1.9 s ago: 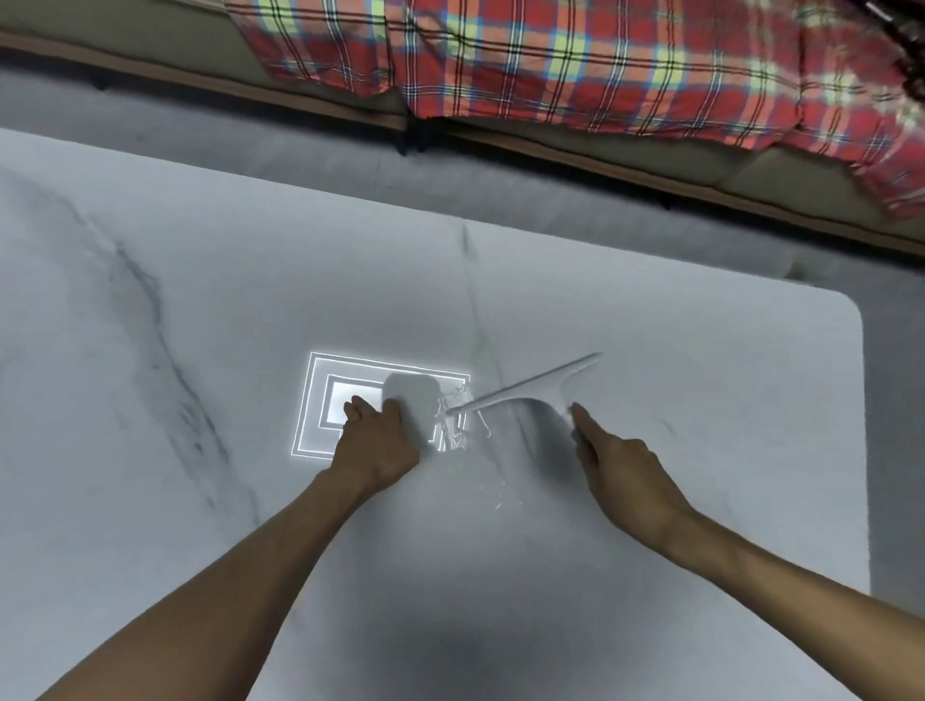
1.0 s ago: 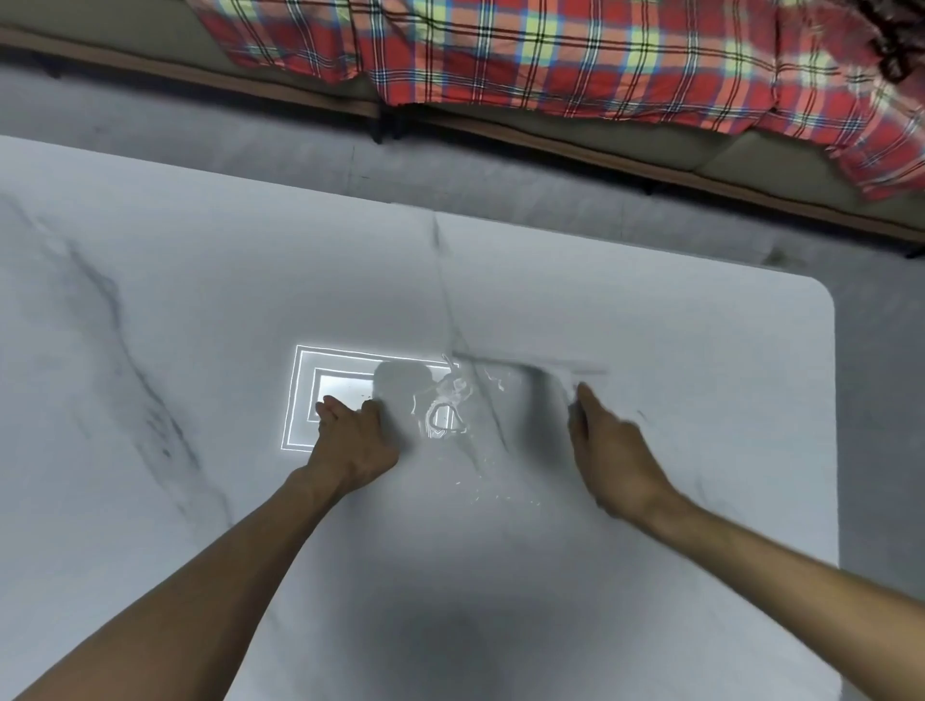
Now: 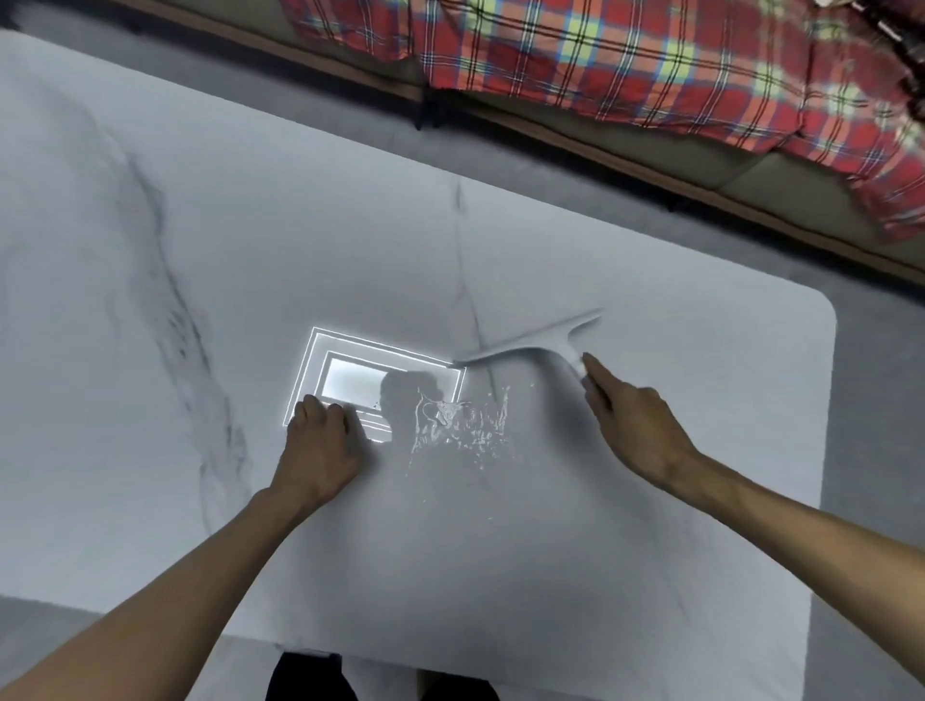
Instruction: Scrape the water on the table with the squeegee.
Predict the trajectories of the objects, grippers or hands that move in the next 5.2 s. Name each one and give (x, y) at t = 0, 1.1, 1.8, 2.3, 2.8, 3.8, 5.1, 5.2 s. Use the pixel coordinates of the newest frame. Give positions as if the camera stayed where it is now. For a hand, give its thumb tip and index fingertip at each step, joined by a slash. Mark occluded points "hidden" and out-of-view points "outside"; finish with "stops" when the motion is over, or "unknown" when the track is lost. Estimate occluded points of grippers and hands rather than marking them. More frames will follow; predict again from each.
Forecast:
white squeegee with gray handle: (554, 343) (511, 460) (202, 581) (488, 520) (321, 653) outside (479, 638) (497, 602)
left hand: (329, 454)/(339, 431) (300, 560)/(297, 550) (152, 595)/(158, 559) (277, 573)/(287, 535) (233, 583)/(231, 571) (396, 635)/(397, 608) (403, 631)/(398, 607) (419, 629)/(416, 603)
right hand: (587, 368)/(581, 342) (575, 500)/(552, 460) (279, 548)/(255, 531) (561, 559)/(541, 524) (392, 664)/(364, 627) outside/(537, 689) (532, 605)/(503, 594) (565, 577)/(537, 562)

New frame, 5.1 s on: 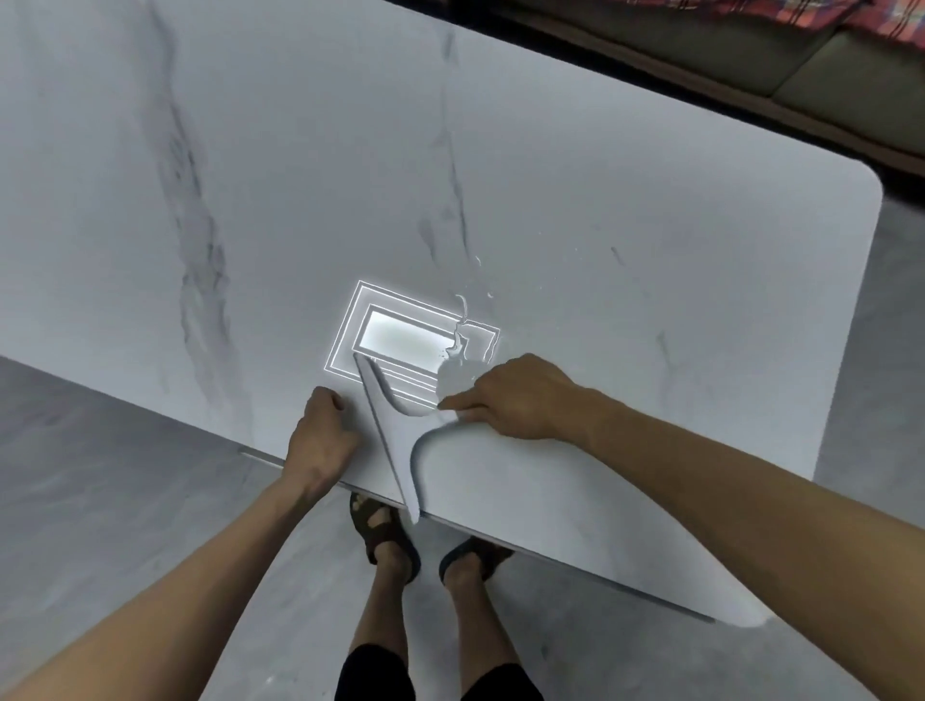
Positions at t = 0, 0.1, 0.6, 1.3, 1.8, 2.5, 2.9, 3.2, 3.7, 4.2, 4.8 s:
white squeegee with gray handle: (403, 431) (426, 402) (626, 390) (393, 361) (614, 269) (589, 123) (674, 180) (584, 47) (625, 235) (720, 109) (808, 131)
left hand: (342, 433)/(339, 411) (358, 435)/(357, 410) (415, 387)/(404, 388) (346, 289)/(342, 279) (441, 270)/(441, 269) (460, 276)/(454, 256) (458, 272)/(451, 254) (464, 278)/(456, 254) (467, 276)/(465, 260) (538, 294)/(537, 278) (552, 286)/(536, 276)
right hand: (460, 407)/(437, 401) (498, 385)/(476, 378) (712, 402)/(680, 383) (456, 331)/(434, 329) (689, 294)/(668, 277) (622, 182)/(621, 158) (720, 202)/(714, 183) (605, 76)/(605, 56) (706, 273)/(683, 238) (733, 152)/(731, 131) (823, 163)/(817, 155)

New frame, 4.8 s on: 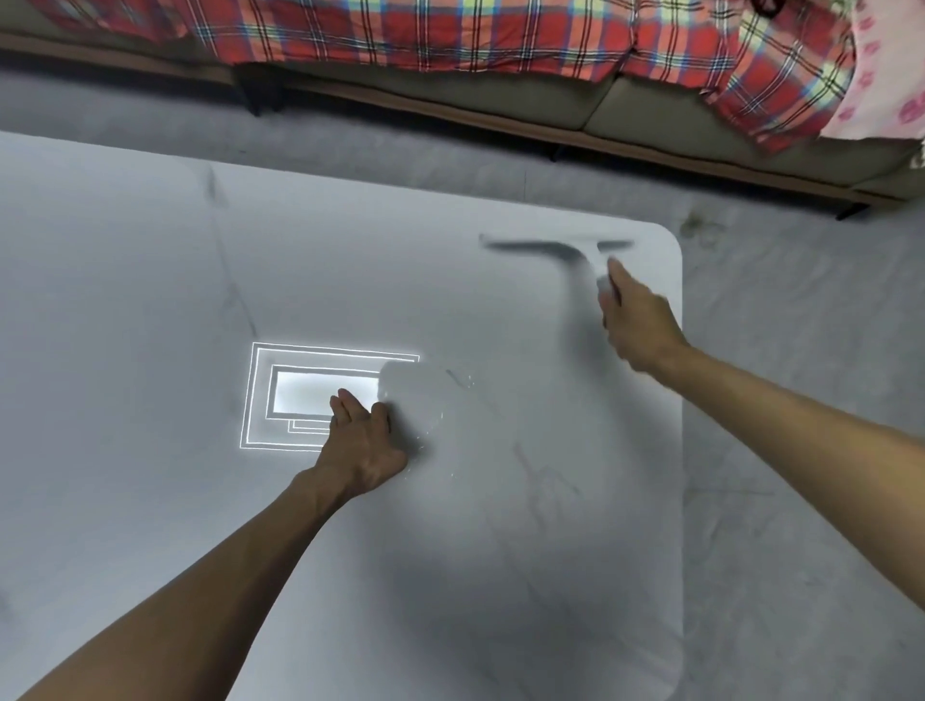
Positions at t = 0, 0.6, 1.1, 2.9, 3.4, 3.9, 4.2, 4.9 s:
white squeegee with gray handle: (585, 247) (601, 341) (519, 298) (481, 535) outside (464, 691) (543, 694) outside
left hand: (385, 447)/(374, 424) (396, 443)/(381, 415) (386, 442)/(371, 418) (328, 617)/(313, 566) (267, 658)/(262, 633) outside/(335, 684) outside/(338, 669) outside
right hand: (604, 283)/(602, 264) (627, 381)/(627, 352) (535, 365)/(538, 322) (566, 571)/(543, 536) outside/(417, 687) outside/(524, 665) outside/(598, 675) outside/(190, 700)

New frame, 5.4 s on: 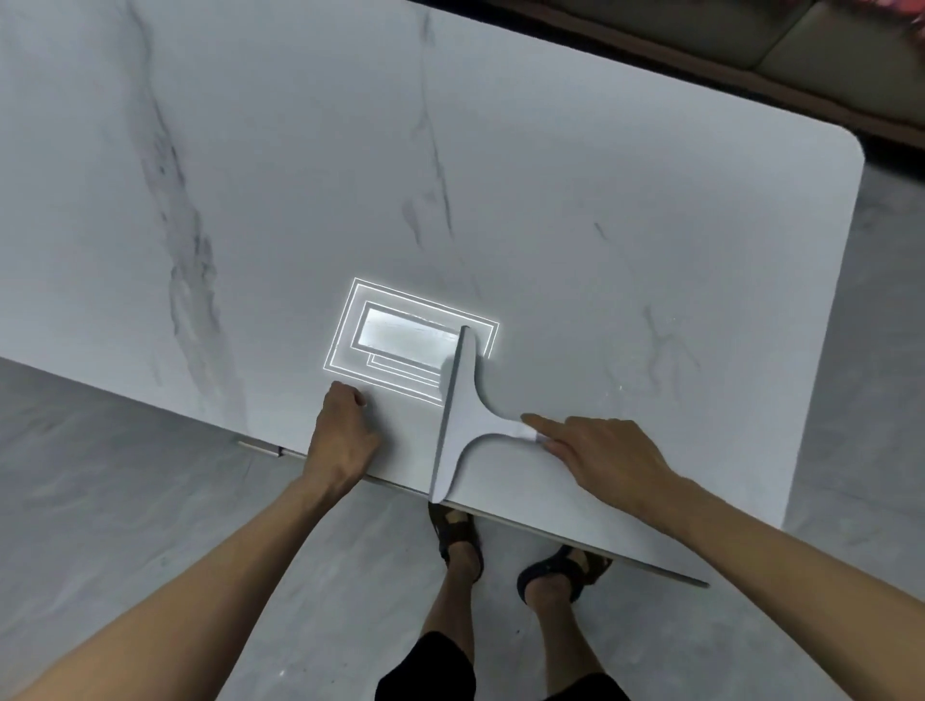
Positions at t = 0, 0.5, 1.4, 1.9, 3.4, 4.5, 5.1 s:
white squeegee with gray handle: (474, 418) (589, 463) (429, 309) (648, 400) (706, 535) (745, 395) (717, 301)
left hand: (359, 437)/(361, 407) (392, 416)/(391, 403) (357, 398)/(356, 377) (463, 436)/(473, 419) (594, 544)/(586, 505) (597, 491)/(590, 462) (581, 395)/(581, 383)
right hand: (547, 441)/(523, 414) (656, 488)/(624, 457) (499, 320)/(479, 309) (733, 432)/(702, 403) (780, 522)/(734, 500) (824, 393)/(787, 378) (786, 353)/(764, 318)

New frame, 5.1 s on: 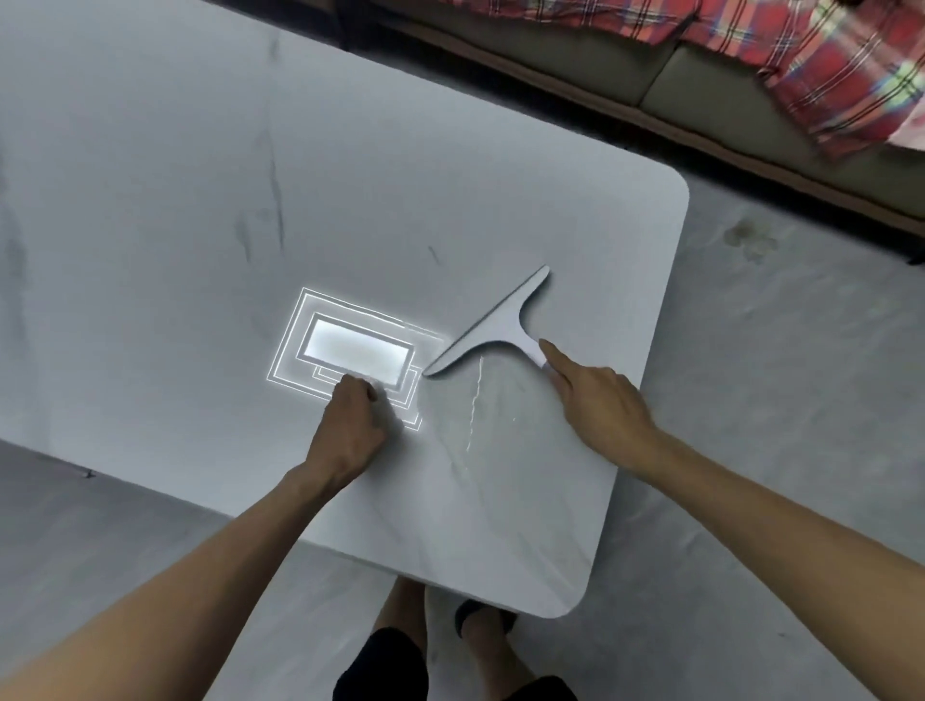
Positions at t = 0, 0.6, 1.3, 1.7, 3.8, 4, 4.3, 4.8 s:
white squeegee with gray handle: (507, 325) (520, 186) (411, 489) (505, 346) (665, 212) (624, 267) (589, 168) (457, 261)
left hand: (374, 415)/(377, 403) (302, 407)/(301, 397) (301, 519)/(301, 490) (360, 482)/(362, 458) (435, 398)/(432, 364) (428, 397)/(429, 369) (374, 363)/(383, 352) (373, 412)/(376, 400)
right hand: (564, 378)/(551, 343) (520, 227)/(516, 208) (487, 506)/(446, 478) (574, 375)/(553, 345) (656, 258)/(662, 241) (610, 316)/(619, 292) (581, 203)/(596, 183) (508, 317)/(497, 276)

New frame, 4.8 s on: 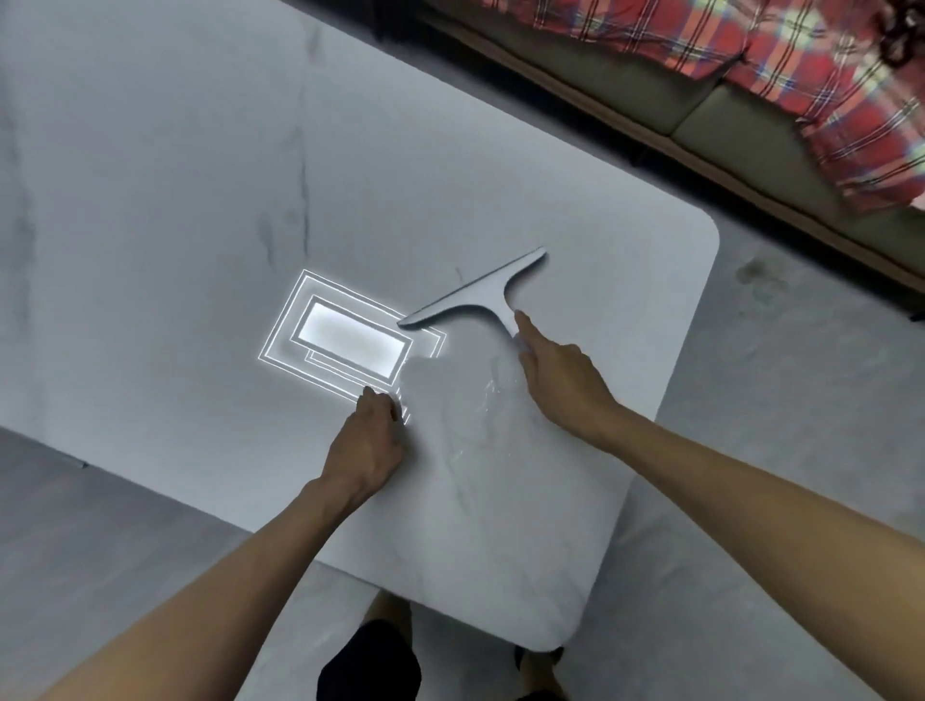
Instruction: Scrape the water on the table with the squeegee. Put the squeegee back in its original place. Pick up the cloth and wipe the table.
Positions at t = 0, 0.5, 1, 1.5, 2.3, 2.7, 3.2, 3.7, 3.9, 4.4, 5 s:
white squeegee with gray handle: (488, 293) (641, 381) (624, 568) outside hidden outside outside outside stops
left hand: (387, 438)/(392, 426) (471, 540)/(461, 516) outside unknown
right hand: (536, 359)/(528, 314) (702, 442)/(672, 406) (737, 683)/outside outside unknown

